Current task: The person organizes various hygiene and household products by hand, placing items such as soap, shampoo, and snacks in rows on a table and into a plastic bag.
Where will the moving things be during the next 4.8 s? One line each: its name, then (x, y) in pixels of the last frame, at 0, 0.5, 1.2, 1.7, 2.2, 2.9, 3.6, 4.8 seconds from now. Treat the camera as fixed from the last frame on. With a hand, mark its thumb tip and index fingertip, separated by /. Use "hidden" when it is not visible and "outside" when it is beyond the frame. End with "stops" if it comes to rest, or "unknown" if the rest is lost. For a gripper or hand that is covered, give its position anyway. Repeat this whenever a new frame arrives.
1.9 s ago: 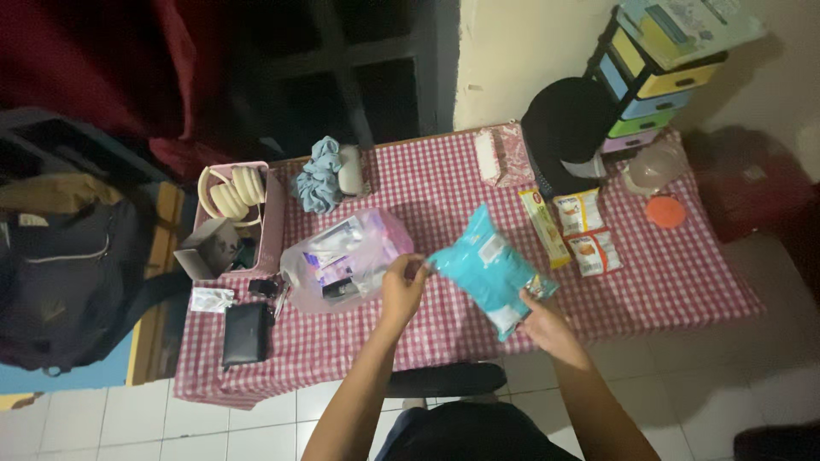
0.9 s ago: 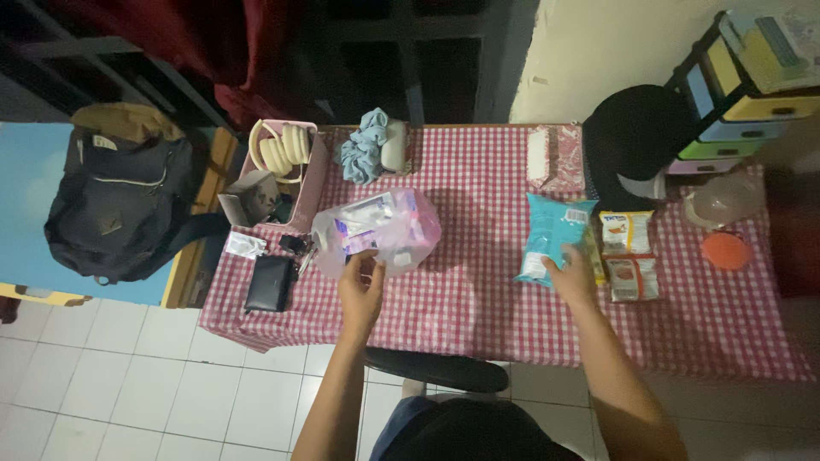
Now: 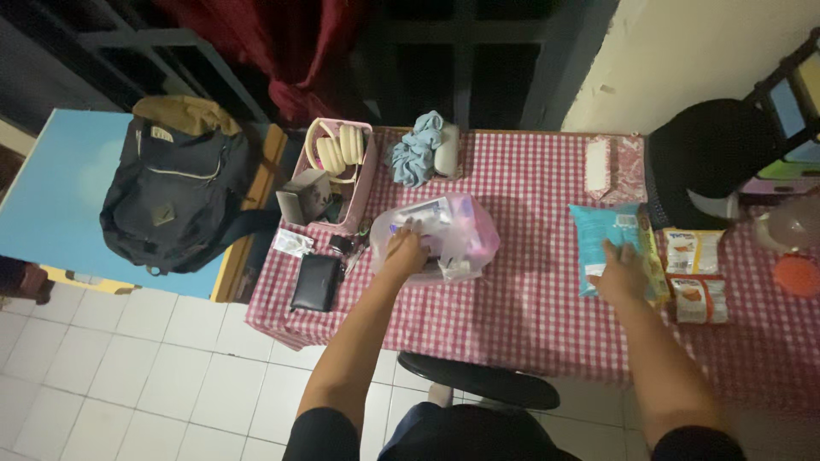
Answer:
translucent plastic bag: (436, 238) (430, 246) (432, 245) (425, 251) stops
silver sachet strip: (424, 215) (424, 225) (407, 235) (438, 264) (516, 296) (567, 323) (626, 325) (621, 332)
dark deodorant bottle: (419, 272) (419, 272) (419, 272) (419, 272) (419, 272) (419, 272) (419, 272) (486, 330)
left hand: (426, 249)/(417, 221) (433, 248)/(431, 218) (412, 250)/(415, 245) (447, 288)/(446, 273) (517, 339)/(494, 279) (547, 311)/(548, 283) (555, 339)/(544, 328) (481, 344)/(460, 313)
right hand: (588, 277)/(606, 238) (585, 280)/(602, 241) (583, 274)/(607, 240) (484, 291)/(487, 274) (537, 300)/(524, 288) (607, 313)/(606, 304) (700, 319)/(701, 304) (619, 363)/(643, 331)

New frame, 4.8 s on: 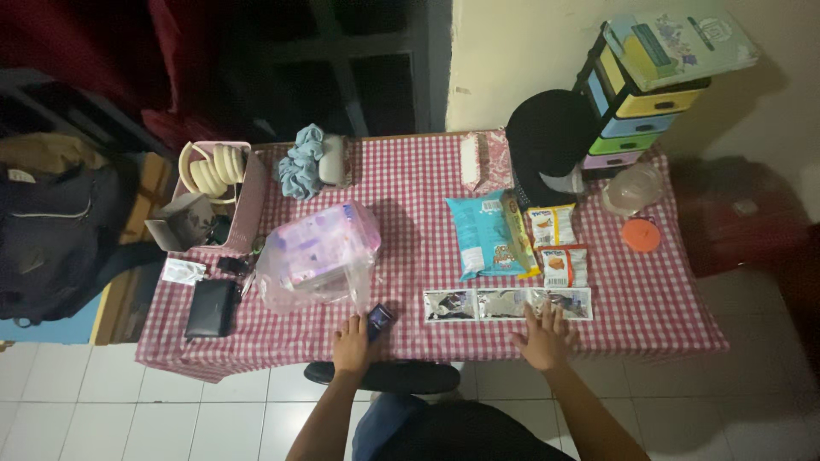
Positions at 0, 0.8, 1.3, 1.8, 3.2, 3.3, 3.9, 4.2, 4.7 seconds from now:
translucent plastic bag: (316, 259) (316, 259) (316, 259) (316, 259) (320, 254) (319, 255) (305, 257) (302, 261) (295, 263)
dark deodorant bottle: (377, 321) (408, 272) (418, 218) (436, 194) (422, 202) stops
left hand: (384, 337)/(362, 310) (420, 273)/(407, 253) (395, 261)/(397, 257) (333, 286)/(337, 279) (313, 275)/(304, 263) (322, 284)/(311, 268) (296, 257)/(302, 259) (299, 259)/(302, 262) (304, 264)/(310, 271)
right hand: (510, 333)/(527, 302) (404, 324)/(410, 272) (430, 217)/(441, 209) (439, 199)/(451, 176) (322, 319)/(325, 303) (322, 319)/(327, 304) (321, 326)/(324, 318) (320, 328)/(323, 321) (327, 333)/(329, 324)

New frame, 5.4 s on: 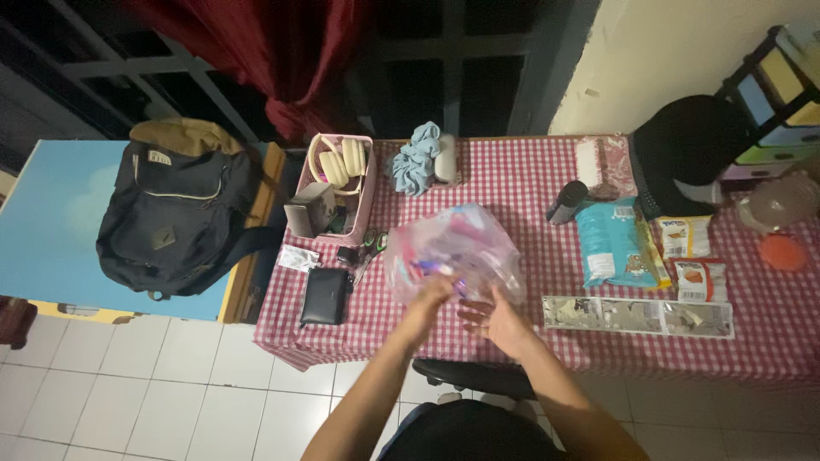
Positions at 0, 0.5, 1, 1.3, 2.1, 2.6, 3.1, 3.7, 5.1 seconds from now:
translucent plastic bag: (452, 256) (437, 243) (437, 243) (437, 243) (437, 243) (446, 247) (443, 251) (441, 254) (408, 255)
pink-purple Klin packet: (455, 252) (462, 309) (485, 293) (516, 294) (540, 271) (538, 274) (543, 265) stops
red and blue Klin packet: hidden hidden hidden (442, 244) (442, 244) (442, 244) (444, 241) (440, 245) (400, 273)
left hand: (452, 283)/(464, 271) (424, 297)/(454, 299) (462, 271)/(463, 270) (483, 277)/(485, 259) (444, 302)/(437, 280) (431, 284)/(428, 271) (423, 272)/(410, 270) (411, 273)/(411, 282) (392, 294)/(391, 307)
right hand: (490, 286)/(468, 293) (480, 311)/(475, 301) (504, 302)/(503, 297) (537, 316)/(533, 304) (559, 290)/(574, 271) (554, 298)/(569, 280) (518, 320)/(523, 299) (479, 285)/(476, 281) (438, 247)/(429, 246)

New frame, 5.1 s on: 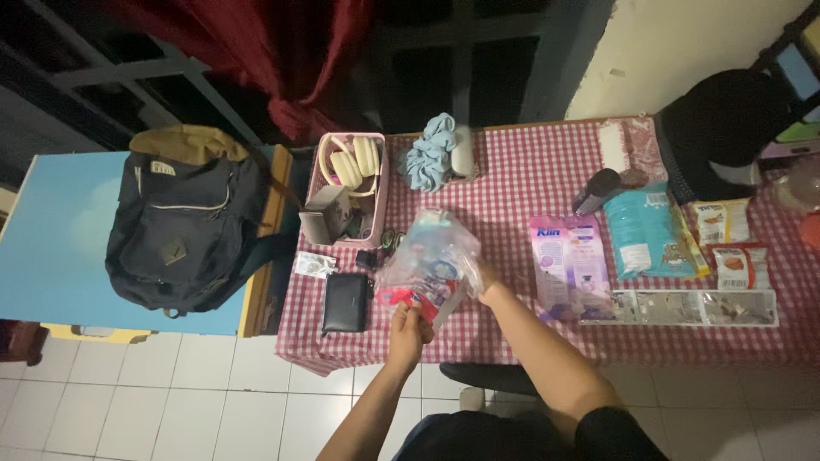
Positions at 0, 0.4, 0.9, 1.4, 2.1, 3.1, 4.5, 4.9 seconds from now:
translucent plastic bag: (430, 261) (425, 265) (430, 259) (416, 262) (417, 272) stops
red and blue Klin packet: (429, 284) (406, 293) (433, 288) (467, 281) (522, 274) (508, 272) (499, 270) (499, 270)
bunch of teal pouches: (433, 238) (433, 238) (433, 238) (433, 238) (433, 238) (433, 238) (428, 268) (419, 277)
left hand: (416, 302)/(416, 315) (376, 310)/(383, 307) (435, 290)/(440, 288) (431, 292)/(389, 262) (479, 286)/(508, 276) (507, 307)/(500, 290) (442, 255)/(433, 244) (450, 250)/(448, 242)
right hand: (458, 249)/(447, 248) (469, 257)/(467, 253) (458, 301)/(450, 274) (496, 278)/(491, 281) (542, 261)/(546, 235) (544, 295)/(536, 268) (524, 305)/(520, 294) (516, 306)/(513, 289)

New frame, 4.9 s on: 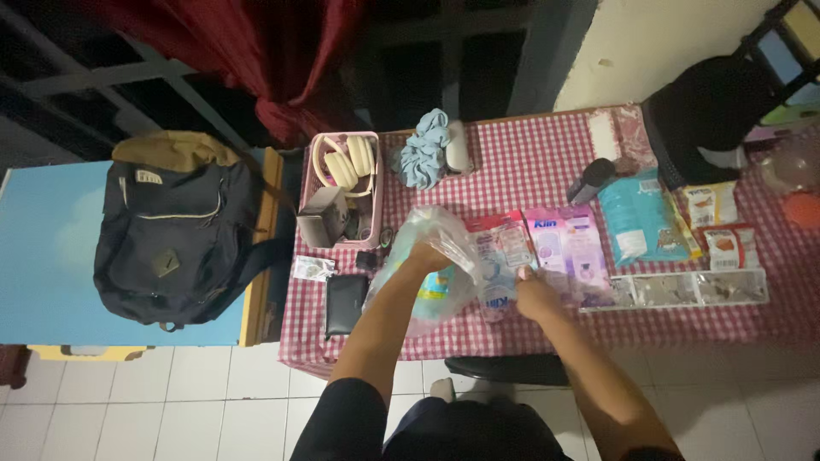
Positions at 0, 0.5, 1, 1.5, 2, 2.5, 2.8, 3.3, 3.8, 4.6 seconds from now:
translucent plastic bag: (427, 265) (430, 268) (440, 266) (408, 271) (408, 271) (408, 271) (408, 271) (408, 271) (408, 271) (419, 270)
bunch of teal pouches: (430, 273) (424, 278) (421, 294) (500, 256) (557, 249) (520, 262) (537, 256) (542, 185) (542, 181) (532, 185)
left hand: (456, 244)/(454, 236) (437, 259)/(438, 255) (417, 278)/(415, 270) (514, 261)/(521, 252) (525, 211)/(505, 176) (515, 273)/(513, 264) (526, 275)/(515, 261) (500, 295)/(491, 275) (472, 297)/(469, 300) (439, 294)/(417, 267)
right hand: (523, 298)/(519, 281) (510, 304)/(517, 280) (501, 282)/(508, 269) (489, 289)/(496, 273) (550, 278)/(542, 257) (543, 287)/(528, 285) (547, 275)/(537, 270) (543, 197)/(544, 186) (541, 209)/(538, 208) (452, 327)/(439, 292)

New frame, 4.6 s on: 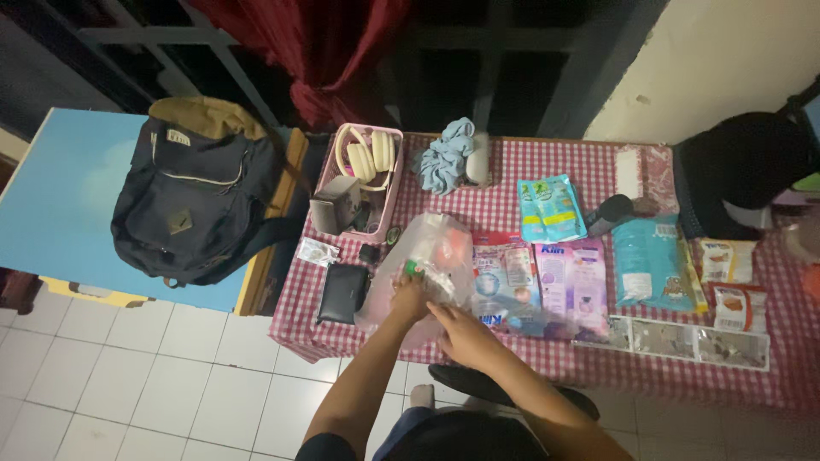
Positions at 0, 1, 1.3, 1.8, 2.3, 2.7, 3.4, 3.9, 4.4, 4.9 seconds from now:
white and magenta sachets: (436, 284) (430, 290) (404, 288) (494, 302) (607, 319) (603, 323) (501, 227) (495, 209) (502, 208) (502, 208)
left hand: (434, 303)/(416, 272) (422, 317)/(416, 309) (395, 309)/(392, 291) (485, 307)/(474, 290) (512, 326)/(508, 307) (512, 328)/(506, 318) (500, 230)/(498, 232) (499, 220)/(488, 214) (478, 264)/(478, 255) (417, 293)/(425, 277)
right hand: (440, 337)/(432, 301) (424, 360)/(427, 322) (435, 331)/(442, 301) (500, 318)/(507, 297) (618, 332)/(601, 325) (601, 331)/(591, 325) (525, 338)/(522, 320) (554, 352)/(546, 343) (496, 328)/(495, 308) (448, 310)/(453, 273)

